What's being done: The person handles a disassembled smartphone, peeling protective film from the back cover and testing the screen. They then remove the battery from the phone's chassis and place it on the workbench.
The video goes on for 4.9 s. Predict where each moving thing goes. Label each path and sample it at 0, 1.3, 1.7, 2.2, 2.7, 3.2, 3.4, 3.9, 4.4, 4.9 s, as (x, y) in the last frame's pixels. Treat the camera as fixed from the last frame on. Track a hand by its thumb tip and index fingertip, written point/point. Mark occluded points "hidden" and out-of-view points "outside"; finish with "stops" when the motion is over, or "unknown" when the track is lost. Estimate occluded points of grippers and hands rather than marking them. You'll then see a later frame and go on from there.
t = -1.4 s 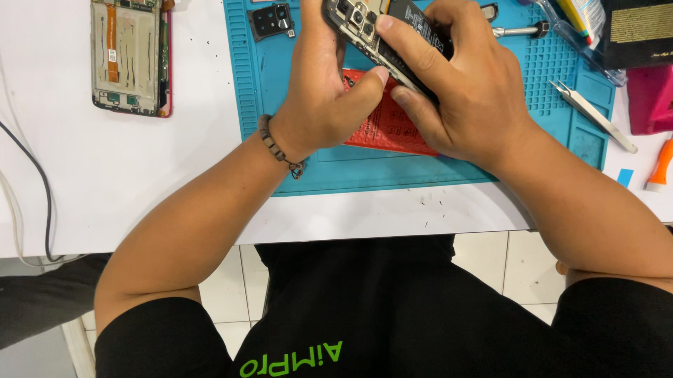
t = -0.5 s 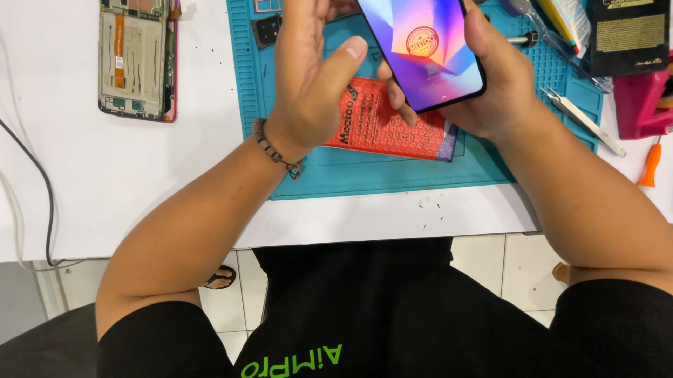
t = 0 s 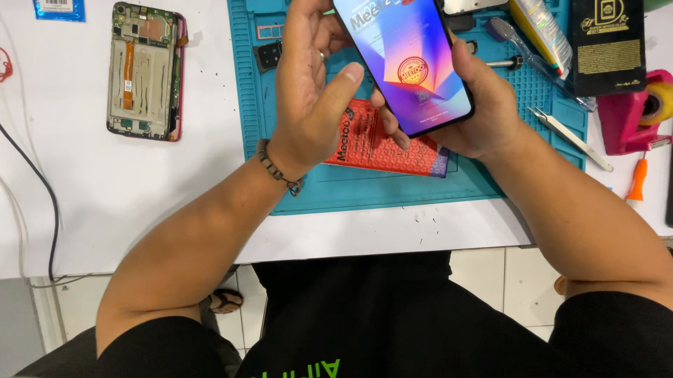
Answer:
smartphone chassis with exposed circuit board: (408, 58) (403, 55) (405, 58) (405, 44) (409, 44) (407, 48) (409, 53) (398, 66) (402, 63) (403, 58)
phone display panel with Meetoo film: (408, 58) (403, 55) (405, 58) (405, 44) (409, 44) (407, 48) (409, 53) (398, 66) (402, 63) (403, 58)
left hand: (354, 72)/(349, 1) (359, 71)/outside (360, 74)/outside (361, 68)/outside (365, 69)/outside (366, 73)/outside (373, 74)/outside (412, 97)/outside (424, 119)/outside (421, 103)/outside
right hand: (455, 48)/(379, 80) (450, 51)/(375, 87) (451, 52)/(374, 85) (454, 48)/(378, 85) (453, 51)/(380, 85) (451, 50)/(377, 90) (454, 49)/(378, 89) (439, 72)/(378, 78) (444, 65)/(382, 66) (446, 68)/(377, 61)

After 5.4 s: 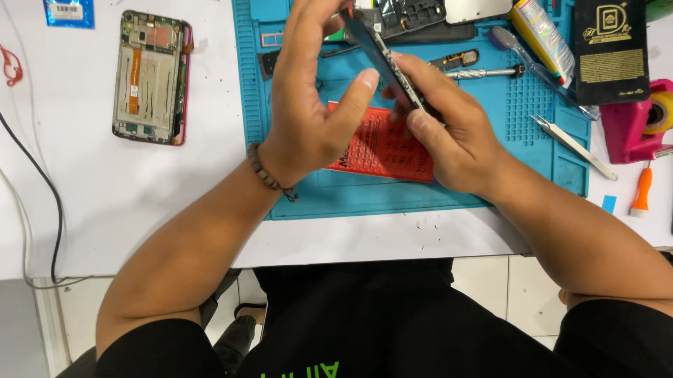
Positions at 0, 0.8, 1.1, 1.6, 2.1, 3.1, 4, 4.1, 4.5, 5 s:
smartphone chassis with exposed circuit board: (391, 65) (382, 81) (385, 81) (395, 67) (399, 74) (400, 88) (400, 97) (401, 98) (388, 82) (375, 82)
phone display panel with Meetoo film: (379, 61) hidden hidden (395, 67) (399, 74) hidden hidden hidden hidden hidden
black phone battery: hidden (409, 76) (407, 78) hidden hidden (403, 115) (401, 121) (402, 121) (399, 99) (410, 80)
left hand: (370, 78)/(353, 5) (353, 96)/(387, 24) (353, 94)/(387, 22) (360, 77)/(353, 0) (368, 75)/(352, 8) (376, 105)/(405, 85) (384, 113)/(415, 89) (386, 114)/(418, 89) (389, 102)/(387, 50) (381, 101)/(371, 39)
right hand: (415, 120)/(397, 64) (396, 125)/(387, 75) (395, 128)/(386, 76) (435, 97)/(389, 53) (445, 77)/(386, 67) (436, 64)/(441, 55) (423, 77)/(431, 77) (423, 79)/(432, 77) (434, 127)/(482, 30) (426, 128)/(419, 83)

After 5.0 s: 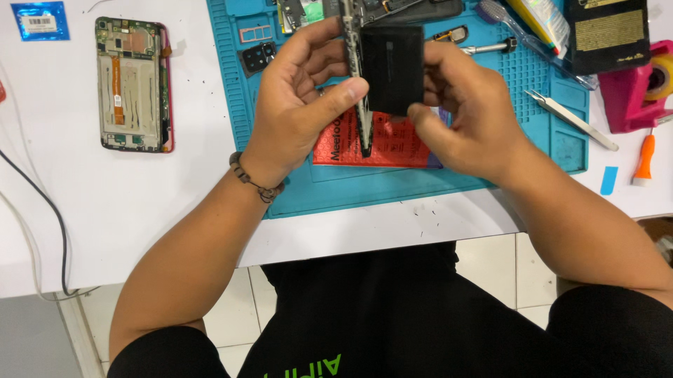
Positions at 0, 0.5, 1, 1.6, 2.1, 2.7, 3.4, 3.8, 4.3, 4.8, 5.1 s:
smartphone chassis with exposed circuit board: (357, 73) (357, 94) (370, 112) (377, 114) (373, 113) (378, 117) (368, 108) (330, 77) (327, 64) (335, 75) (326, 70)
black phone battery: (393, 69) (498, 125) (505, 113) stops
left hand: (365, 93)/(350, 28) (341, 120)/(377, 58) (358, 151)/(402, 83) (365, 155)/(390, 112) (359, 143)/(385, 105) (364, 146)/(391, 112) (351, 130)/(380, 96) (318, 105)/(347, 38) (331, 116)/(339, 41) (350, 130)/(352, 47) (332, 117)/(337, 44)
right hand: (415, 116)/(404, 70) (528, 145)/(521, 121) (468, 113)/(479, 99) (395, 93)/(409, 84) (388, 87)/(405, 85) (390, 92)/(404, 87) (387, 103)/(396, 77) (411, 106)/(414, 102) (387, 112)/(392, 108) (387, 117)/(392, 115) (406, 101)/(395, 81)

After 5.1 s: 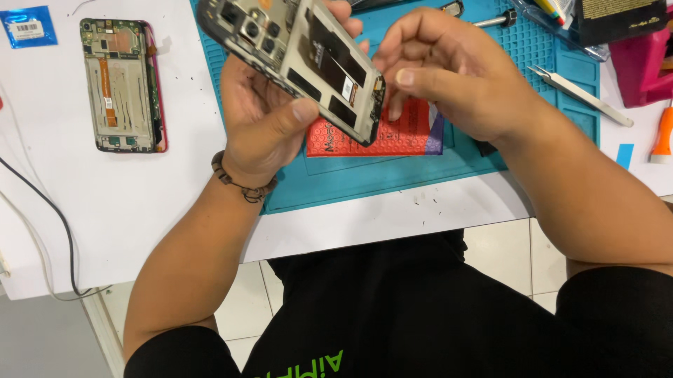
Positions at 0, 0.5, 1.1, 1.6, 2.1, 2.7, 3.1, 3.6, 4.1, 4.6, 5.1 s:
smartphone chassis with exposed circuit board: (303, 58) (313, 49) (312, 42) (324, 57) (334, 42) (329, 52) (333, 57) (326, 47) (292, 46) (310, 58) (334, 83)
left hand: (313, 108)/(314, 30) (330, 94)/(314, 18) (325, 90)/outside (353, 112)/(238, 33) (353, 100)/(272, 32) (345, 105)/(261, 29) (336, 99)/(256, 40) (305, 95)/outside (261, 68)/outside (294, 94)/outside (329, 109)/outside
right hand: (395, 86)/(384, 65) (364, 128)/(385, 25) (373, 119)/(380, 43) (384, 115)/(347, 46) (408, 90)/(356, 105) (399, 117)/(352, 54) (386, 125)/(348, 58) (391, 110)/(369, 46) (382, 162)/(412, 84) (371, 166)/(414, 139) (396, 139)/(417, 64)

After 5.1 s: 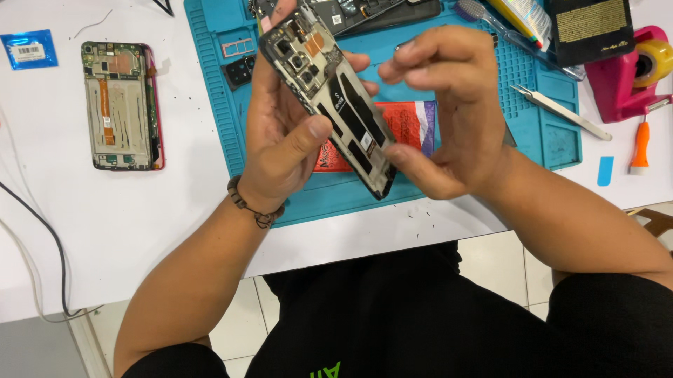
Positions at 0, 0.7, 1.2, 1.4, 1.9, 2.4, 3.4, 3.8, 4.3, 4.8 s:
smartphone chassis with exposed circuit board: (329, 103) (308, 94) (309, 92) (313, 93) (322, 79) (321, 83) (331, 76) (331, 78) (322, 81) (347, 65)
phone display panel with Meetoo film: hidden hidden hidden hidden hidden hidden (324, 79) (298, 73) (304, 87) (314, 97)
left hand: (325, 127)/(288, 21) (300, 105)/(288, 43) (302, 101)/(284, 36) (309, 100)/(290, 35) (330, 111)/(266, 18) (340, 124)/(265, 28) (314, 88)/(261, 25) (294, 78)/(259, 28) (280, 75)/(253, 20) (281, 84)/(261, 21)
right hand: (389, 156)/(407, 87) (390, 178)/(440, 94) (375, 164)/(391, 139) (377, 166)/(381, 144) (361, 167)/(396, 33) (364, 162)/(378, 34) (370, 146)/(354, 64) (372, 139)/(357, 63) (364, 142)/(373, 54) (380, 123)/(413, 26)

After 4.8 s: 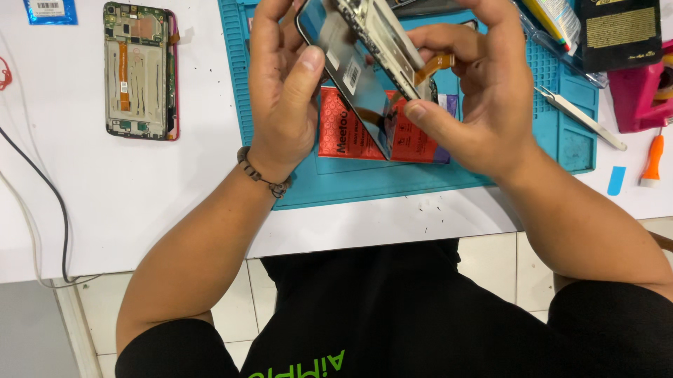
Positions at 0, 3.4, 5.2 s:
smartphone chassis with exposed circuit board: (384, 44) (346, 129) (346, 129)
phone display panel with Meetoo film: (345, 76) (264, 191) (368, 103)
left hand: (315, 58)/outside (215, 181)/(240, 185) outside
right hand: (409, 108)/(457, 8) (277, 245)/(251, 162) (373, 167)/(367, 77)

